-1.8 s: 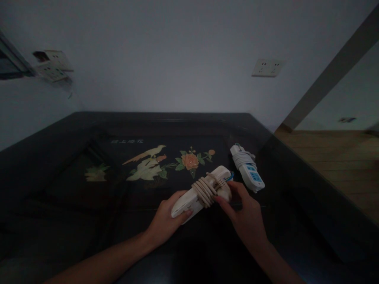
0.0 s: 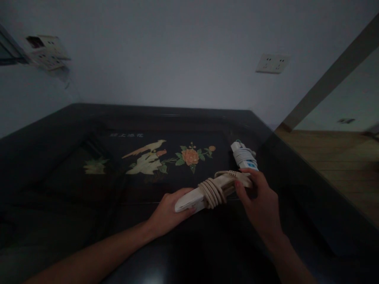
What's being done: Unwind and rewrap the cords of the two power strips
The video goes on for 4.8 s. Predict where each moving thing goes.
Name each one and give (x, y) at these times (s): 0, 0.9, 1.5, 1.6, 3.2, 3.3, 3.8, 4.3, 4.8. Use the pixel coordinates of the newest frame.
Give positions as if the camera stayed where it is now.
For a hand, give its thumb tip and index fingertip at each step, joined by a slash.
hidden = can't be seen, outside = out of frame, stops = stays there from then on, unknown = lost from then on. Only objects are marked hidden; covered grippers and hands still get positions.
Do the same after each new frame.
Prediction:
white Philips power strip with cream cord: (210, 192) (207, 190) (197, 170) (197, 171) (141, 133) (145, 139) (165, 184) (140, 136) (128, 134)
left hand: (194, 210)/(197, 194) (190, 208)/(193, 190) (176, 190)/(184, 172) (175, 190)/(183, 172) (127, 157)/(127, 136) (127, 163)/(131, 139) (100, 212)/(125, 171) unknown
right hand: (236, 181)/(239, 173) (218, 194)/(216, 207) (185, 245)/(179, 201) (181, 249)/(176, 202) (141, 261)/(143, 228) (206, 167)/(198, 161) (228, 151)/(217, 139) (175, 204)/(176, 207) (228, 215)/(217, 235)

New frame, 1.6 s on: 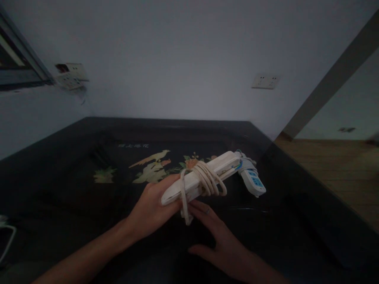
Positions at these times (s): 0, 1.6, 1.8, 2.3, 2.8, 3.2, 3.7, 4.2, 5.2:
white Philips power strip with cream cord: (202, 177) (158, 145) (160, 149) (177, 187) (153, 147) (148, 146) (187, 223) (178, 172) (162, 179)
left hand: (183, 195)/(190, 178) (145, 165)/(144, 147) (145, 170)/(147, 150) (130, 208)/(146, 176) unknown
right hand: (189, 252)/(184, 207) (164, 245)/(161, 224) (212, 172)/(204, 168) (229, 159)/(219, 149) (183, 209)/(184, 211) (229, 204)/(222, 227) (245, 141)/(241, 133) (176, 210)/(165, 185) (226, 156)/(218, 146)

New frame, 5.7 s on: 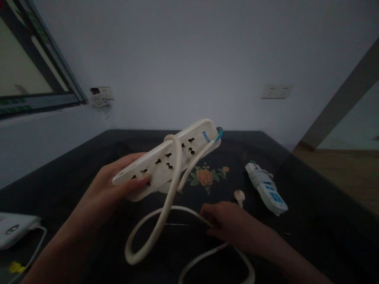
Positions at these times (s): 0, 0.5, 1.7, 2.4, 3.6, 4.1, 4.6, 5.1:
white Philips power strip with cream cord: (169, 160) (173, 167) (178, 185) (168, 176) (190, 173) (179, 160) (183, 164) (188, 169)
left hand: (151, 173)/(153, 158) (162, 177)/(166, 166) (161, 192)/(171, 179) (156, 179)/(161, 170) (177, 183)/(182, 170) (164, 170)/(171, 165) (169, 179)/(176, 169) (174, 181)/(178, 172)
right hand: (214, 232)/(207, 226) (238, 231)/(227, 232) (237, 168)/(230, 165) (240, 162)/(235, 159) (189, 225)/(180, 190) (226, 175)/(225, 173) (229, 177)/(226, 173) (228, 171)/(218, 164)

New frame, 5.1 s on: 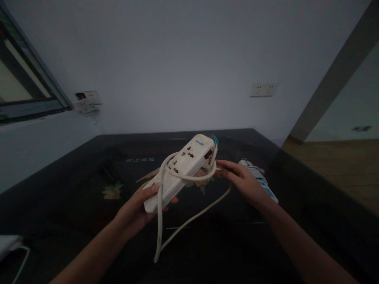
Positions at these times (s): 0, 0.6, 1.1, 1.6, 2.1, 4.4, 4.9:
white Philips power strip with cream cord: (179, 171) (182, 173) (185, 176) (186, 177) (182, 173) (158, 151) (174, 168)
left hand: (164, 186)/(170, 176) (169, 185)/(171, 178) (171, 186)/(174, 177) (170, 186)/(176, 178) (169, 183)/(174, 178) (148, 164)/(152, 161) (168, 183)/(164, 171)
right hand: (219, 171)/(209, 165) (209, 190)/(213, 161) (208, 205)/(209, 185) (209, 191)/(196, 175) (208, 199)/(200, 202) unknown

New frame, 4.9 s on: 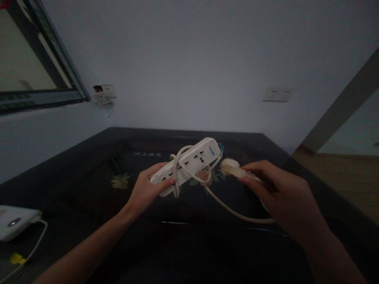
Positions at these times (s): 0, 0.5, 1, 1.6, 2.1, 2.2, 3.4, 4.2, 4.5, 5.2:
white Philips power strip with cream cord: (185, 165) (191, 169) (192, 171) (195, 172) (195, 175) (194, 172) (193, 173) (181, 163) (184, 162) (180, 165)
left hand: (177, 179)/(174, 167) (179, 182)/(178, 170) (180, 185)/(179, 173) (184, 188)/(180, 175) (186, 188)/(183, 176) (185, 187)/(182, 174) (185, 183)/(184, 176) (172, 170)/(173, 169) (171, 171)/(173, 167) (174, 172)/(174, 166)
right hand: (243, 172)/(242, 172) (221, 181)/(220, 179) (212, 183)/(210, 184) (208, 187)/(211, 190) (206, 195)/(200, 194) (205, 189)/(199, 188) (202, 195)/(196, 193) (227, 265)/(205, 250) unknown

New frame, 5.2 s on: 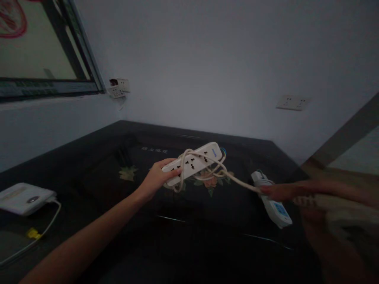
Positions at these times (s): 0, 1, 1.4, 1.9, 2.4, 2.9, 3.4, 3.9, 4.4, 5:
white Philips power strip with cream cord: (192, 163) (209, 216) (209, 216) (208, 201) (207, 195) (210, 200) (208, 209) (202, 226) (200, 220) (198, 219)
left hand: (184, 170)/(183, 164) (197, 195)/(194, 194) (198, 195)/(196, 194) (194, 184)/(193, 179) (192, 180)/(193, 176) (196, 184)/(196, 181) (196, 188)/(195, 189) (193, 193)/(191, 199) (192, 189)/(190, 194) (191, 190)/(189, 193)
right hand: (297, 210)/(287, 193) (212, 195)/(208, 193) (208, 199)/(212, 200) (225, 177)/(229, 178) (229, 173)/(234, 173) (224, 173)/(228, 172) (222, 178)/(226, 171) (221, 179)/(216, 174) (219, 214)/(223, 229) (214, 214)/(218, 227)

